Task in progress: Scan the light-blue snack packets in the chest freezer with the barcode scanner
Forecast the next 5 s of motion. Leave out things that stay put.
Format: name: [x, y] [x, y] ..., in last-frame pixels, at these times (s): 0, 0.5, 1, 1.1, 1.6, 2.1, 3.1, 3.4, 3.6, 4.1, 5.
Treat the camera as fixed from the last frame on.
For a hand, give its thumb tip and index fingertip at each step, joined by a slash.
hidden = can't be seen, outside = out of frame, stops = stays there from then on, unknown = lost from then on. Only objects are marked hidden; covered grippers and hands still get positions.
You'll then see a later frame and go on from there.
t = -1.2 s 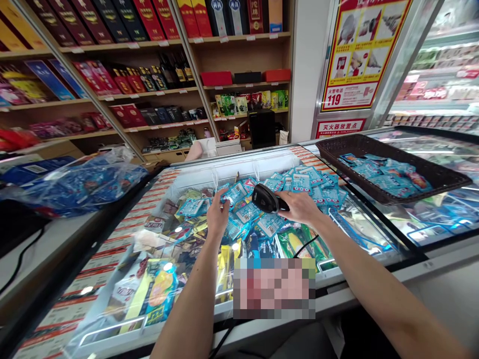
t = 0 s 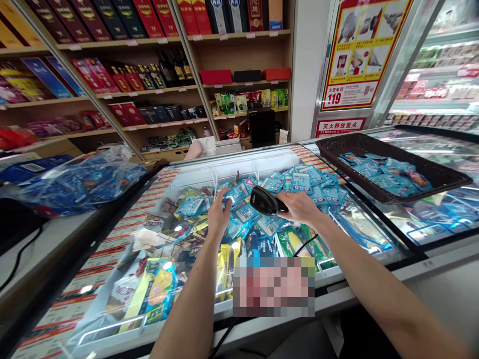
light-blue snack packet: [237, 193] [237, 194] [237, 195] [236, 194] [218, 202] stops
light-blue snack packet: [245, 212] [245, 212] [245, 212] [245, 212] [245, 212] [249, 210] [231, 195] stops
left hand: [231, 200]/[230, 190] [232, 200]/[230, 190] [231, 200]/[230, 190] [229, 200]/[227, 190] [224, 200]/[211, 190] [253, 214]/[247, 201] [232, 199]/[228, 194] [231, 198]/[228, 197] [232, 199]/[228, 196] [232, 199]/[228, 195] [229, 198]/[224, 195]

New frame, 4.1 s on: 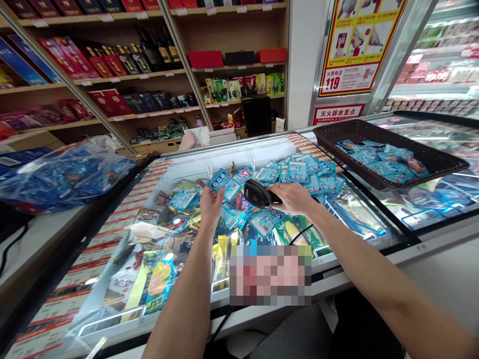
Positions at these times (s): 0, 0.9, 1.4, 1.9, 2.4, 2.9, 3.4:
black barcode scanner: [259, 194] [259, 195] [262, 191] [263, 190] [265, 185] [268, 178] [264, 185]
light-blue snack packet: [224, 184] [222, 185] [185, 199] [180, 200] stops
light-blue snack packet: [263, 221] [263, 221] [263, 221] [263, 221] [259, 211] [247, 205] [233, 187]
left hand: [226, 190]/[221, 186] [222, 189]/[217, 186] [207, 193]/[181, 187] [222, 194]/[222, 195] [266, 213]/[259, 207] [252, 203]/[244, 197] [233, 190]/[225, 188]
right hand: [271, 204]/[269, 192] [271, 203]/[269, 191] [274, 199]/[271, 188] [276, 199]/[273, 188] [275, 197]/[274, 185] [278, 191]/[278, 180] [275, 196]/[274, 185]

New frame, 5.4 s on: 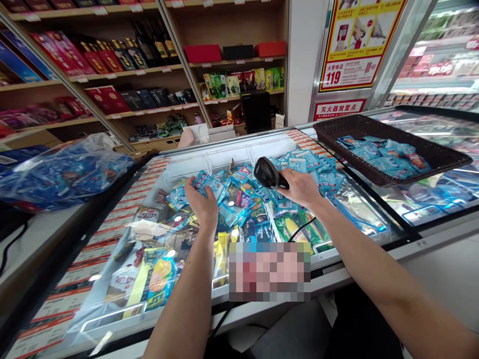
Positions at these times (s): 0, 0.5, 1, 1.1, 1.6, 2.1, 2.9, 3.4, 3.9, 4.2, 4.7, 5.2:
black barcode scanner: [268, 174] [270, 172] [268, 174] [267, 174] [267, 176] [265, 179] [262, 185] [262, 185] [263, 183] [264, 181] [276, 167] [278, 165]
light-blue snack packet: hidden hidden [252, 194] [252, 194] [250, 191] [238, 180] [240, 181] [240, 181] [227, 183] [214, 187] hidden hidden
left hand: [209, 187]/[195, 177] [233, 190]/[228, 185] [266, 200]/[256, 188] [266, 200]/[257, 189] [248, 196]/[243, 184] [237, 188]/[227, 182] [239, 188]/[233, 181] [239, 188]/[234, 181] [222, 190]/[216, 179] [223, 191]/[214, 179] [243, 192]/[240, 190] [277, 198]/[262, 191]
right hand: [278, 186]/[279, 176] [278, 184]/[281, 174] [278, 186]/[278, 175] [278, 186]/[278, 175] [278, 188]/[278, 177] [276, 191]/[276, 179] [274, 195]/[273, 184] [274, 196]/[272, 185] [275, 194]/[274, 183] [276, 192]/[276, 181] [284, 180]/[286, 168] [286, 178]/[288, 167]

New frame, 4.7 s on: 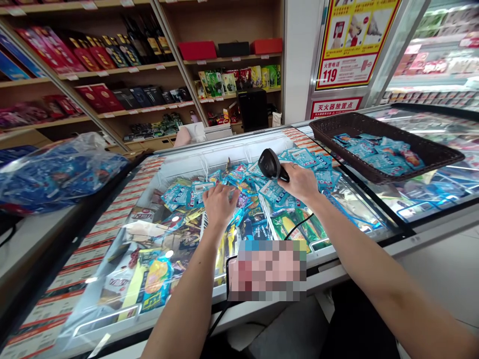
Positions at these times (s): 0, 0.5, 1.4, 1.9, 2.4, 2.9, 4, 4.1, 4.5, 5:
black barcode scanner: [271, 166] [273, 164] [260, 181] [258, 185] [258, 186] [258, 187] [269, 170] [271, 167] stops
light-blue snack packet: [270, 192] [268, 190] [236, 182] [236, 183] [236, 184] [236, 184] [179, 205] stops
left hand: [238, 191]/[236, 190] [272, 197]/[257, 190] [230, 184]/[229, 176] [232, 184]/[233, 177] [233, 184]/[235, 177] [233, 184]/[235, 176] [225, 192]/[230, 189] [228, 191]/[231, 185] [250, 182]/[248, 186] [254, 176]/[250, 179]
right hand: [279, 178]/[281, 167] [281, 177]/[283, 166] [273, 191]/[270, 178] [271, 193]/[269, 183] [270, 194]/[268, 184] [271, 195]/[268, 184] [278, 181]/[280, 171] [279, 179]/[281, 169] stops

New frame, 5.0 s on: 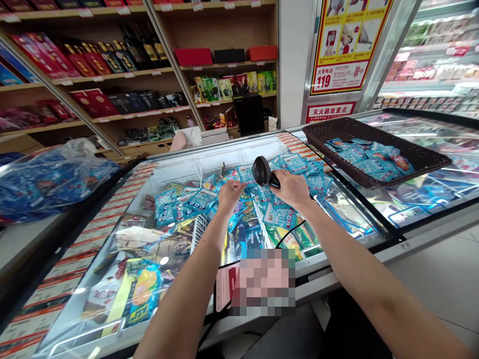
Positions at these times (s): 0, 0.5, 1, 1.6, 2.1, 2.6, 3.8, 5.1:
black barcode scanner: [263, 173] [253, 184] [250, 188] [250, 190] [259, 176] [263, 173] [264, 171] [259, 178]
light-blue snack packet: [238, 184] [226, 187] [227, 187] [227, 186] [210, 188] [208, 192] [208, 192] hidden
light-blue snack packet: hidden hidden hidden hidden hidden hidden [253, 207] [230, 194]
left hand: [246, 183]/[242, 186] [218, 192]/[215, 190] [220, 192]/[218, 189] [220, 192]/[219, 189] [202, 193]/[200, 187] [223, 199]/[223, 197] [263, 215]/[256, 215] [231, 197]/[223, 183]
right hand: [272, 184]/[274, 175] [265, 196]/[264, 184] [262, 199]/[261, 187] [262, 200]/[260, 188] [268, 189]/[270, 179] [271, 185]/[273, 177] [272, 184]/[275, 175] [268, 190]/[269, 180]

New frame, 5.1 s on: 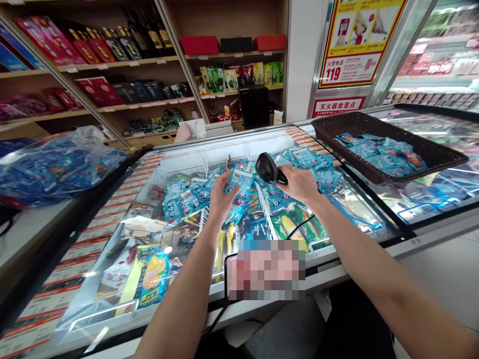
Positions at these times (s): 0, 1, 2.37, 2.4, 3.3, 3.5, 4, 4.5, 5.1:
black barcode scanner: [269, 169] [259, 184] [275, 163] [275, 163] [275, 163] [274, 164] [270, 167] [266, 172] [264, 175]
light-blue snack packet: [239, 183] [237, 180] [221, 185] [221, 185] [221, 185] [221, 185] [221, 185] hidden hidden
light-blue snack packet: hidden hidden hidden hidden [265, 214] [263, 212] [251, 195] [245, 186] [238, 181]
left hand: [240, 187]/[232, 173] [237, 185]/[236, 172] [272, 197]/[267, 193] [274, 198]/[268, 193] [273, 207]/[265, 193] [264, 218]/[262, 197] [253, 197]/[243, 186] [243, 188]/[240, 182] [237, 185]/[232, 178]
right hand: [278, 181]/[279, 171] [272, 193]/[269, 181] [283, 176]/[287, 167] [283, 176]/[287, 167] [282, 176]/[285, 167] [281, 177]/[284, 169] [280, 180]/[281, 171] [276, 184]/[276, 174] [275, 187]/[275, 177]

